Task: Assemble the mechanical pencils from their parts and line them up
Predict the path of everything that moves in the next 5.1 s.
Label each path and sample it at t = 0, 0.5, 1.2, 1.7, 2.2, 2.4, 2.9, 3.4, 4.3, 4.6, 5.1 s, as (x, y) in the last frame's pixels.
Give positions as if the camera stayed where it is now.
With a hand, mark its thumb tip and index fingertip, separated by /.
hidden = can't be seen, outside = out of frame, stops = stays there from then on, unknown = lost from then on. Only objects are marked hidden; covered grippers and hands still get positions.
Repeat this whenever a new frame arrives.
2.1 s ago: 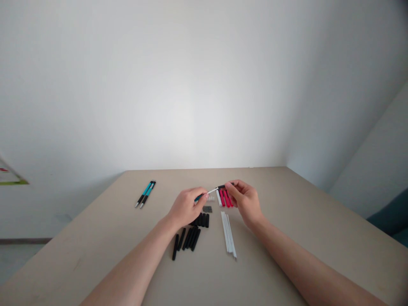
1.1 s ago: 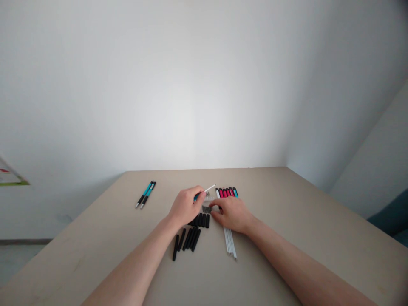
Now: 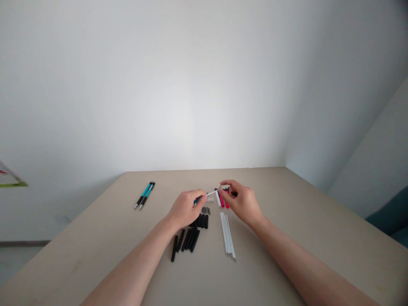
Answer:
thin black barrel tube: (228, 189) (229, 188) (231, 188) (229, 188) (224, 190) (224, 190) (221, 191) (211, 197) (214, 198) (212, 198) (211, 201)
left hand: (206, 197)/(207, 203) (206, 197)/(208, 203) (208, 198)/(209, 204) (209, 202)/(209, 209) (208, 201)/(207, 208) (208, 200)/(207, 207) (207, 199)/(207, 204) (210, 203)/(209, 202) (209, 201)/(209, 205) (208, 203)/(208, 203) (209, 205)/(210, 207)
right hand: (222, 190)/(221, 186) (220, 190)/(220, 193) (231, 180)/(226, 180) (234, 178)/(231, 187) (228, 181)/(224, 190) (227, 182)/(222, 185) (224, 185)/(220, 189) (214, 196)/(211, 196) (215, 199)/(214, 200) (216, 195)/(219, 207) (212, 199)/(210, 201)

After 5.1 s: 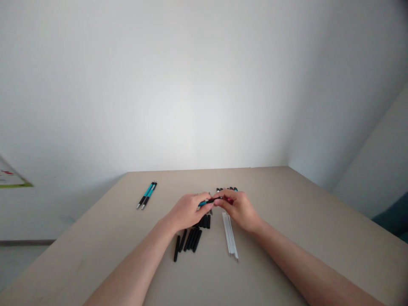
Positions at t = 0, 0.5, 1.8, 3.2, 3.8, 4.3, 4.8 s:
right hand: (214, 199)/(212, 201) (216, 201)/(216, 206) (217, 198)/(222, 211) (215, 196)/(222, 209) (216, 197)/(223, 211) (215, 198)/(222, 210) (218, 203)/(218, 209)

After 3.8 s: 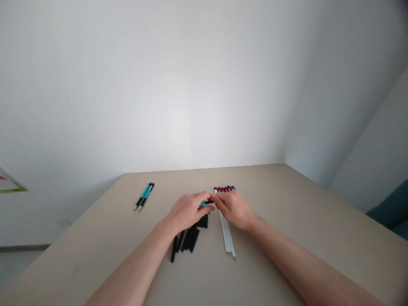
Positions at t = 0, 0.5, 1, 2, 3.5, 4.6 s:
thin black barrel tube: (210, 201) (212, 201) (213, 200) (214, 200) (205, 191) (204, 197)
black rubber grip sleeve: (206, 221) (206, 221) (206, 221) (206, 221) (221, 185) (213, 193)
left hand: (213, 208)/(209, 205) (212, 204)/(210, 209) (210, 203)/(207, 209) (211, 203)/(209, 209) (203, 194)/(202, 201) (206, 201)/(204, 203)
right hand: (213, 196)/(221, 210) (213, 197)/(219, 209) (215, 202)/(215, 208) (217, 206)/(220, 211) (224, 189)/(217, 183) (216, 194)/(218, 192)

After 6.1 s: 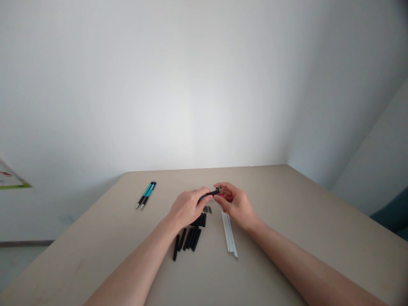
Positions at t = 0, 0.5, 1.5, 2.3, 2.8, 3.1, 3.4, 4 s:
black rubber grip sleeve: (214, 193) (213, 196) (206, 190) (220, 189) (215, 193) (213, 194) (209, 196) (201, 186)
left hand: (210, 197)/(211, 199) (210, 200)/(209, 203) (203, 192)/(198, 202) (205, 196)/(200, 206) (206, 198)/(205, 202) (207, 199)/(208, 200) (209, 200)/(211, 196) (200, 188)/(199, 194)
right hand: (215, 197)/(214, 188) (213, 198)/(211, 194) (224, 190)/(216, 188) (225, 188)/(225, 188) (221, 191)/(220, 190) (219, 193)/(217, 192) (215, 196)/(213, 196) (213, 195)/(208, 193)

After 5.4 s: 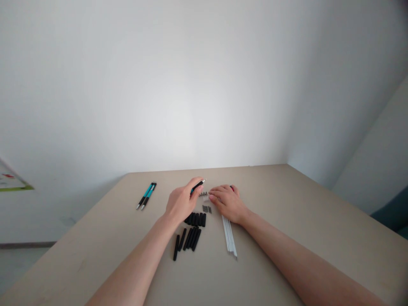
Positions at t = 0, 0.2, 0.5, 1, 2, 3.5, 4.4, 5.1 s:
black rubber grip sleeve: (198, 184) (199, 186) (201, 190) (205, 192) (205, 196) (210, 190) stops
silver cone pencil tip: (210, 194) (212, 193) (215, 191) (215, 187) (213, 194) (217, 192) stops
left hand: (201, 187)/(202, 181) (201, 188)/(202, 186) (202, 192)/(203, 193) (203, 195)/(203, 200) (206, 199)/(205, 201) (189, 179)/(189, 182) (192, 179)/(186, 179) (193, 179)/(189, 179)
right hand: (211, 196)/(207, 195) (214, 195)/(210, 193) (217, 192)/(212, 191) (218, 188)/(214, 186) (213, 195)/(209, 195) (218, 191)/(217, 200) (216, 192)/(217, 200) (216, 195)/(219, 204)

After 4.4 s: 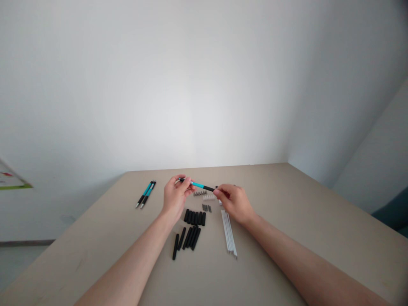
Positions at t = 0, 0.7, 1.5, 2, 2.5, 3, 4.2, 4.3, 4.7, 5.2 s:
teal pencil barrel with white refill: (196, 184) (195, 185) (195, 185) (196, 186) (197, 183) (195, 183) (166, 190) (163, 183) (167, 188) (164, 186)
black rubber grip sleeve: (209, 189) (210, 190) (207, 190) (209, 189) (210, 188) (207, 193) (164, 204) hidden hidden hidden
silver cone pencil tip: (216, 191) (217, 193) (214, 193) (216, 191) hidden hidden (162, 212) hidden hidden hidden
left hand: (192, 178)/(185, 178) (192, 178)/(188, 177) (191, 177)/(188, 179) (193, 178)/(188, 176) (191, 180)/(188, 179) (191, 178)/(182, 173) (172, 177)/(167, 178) (170, 182)/(166, 181) (170, 191)/(172, 187) (163, 192)/(166, 191)
right hand: (216, 191)/(217, 199) (216, 193)/(219, 203) (211, 194)/(218, 202) (215, 190)/(222, 203) (215, 191)/(221, 202) (212, 194)/(218, 211) (216, 189)/(217, 205) stops

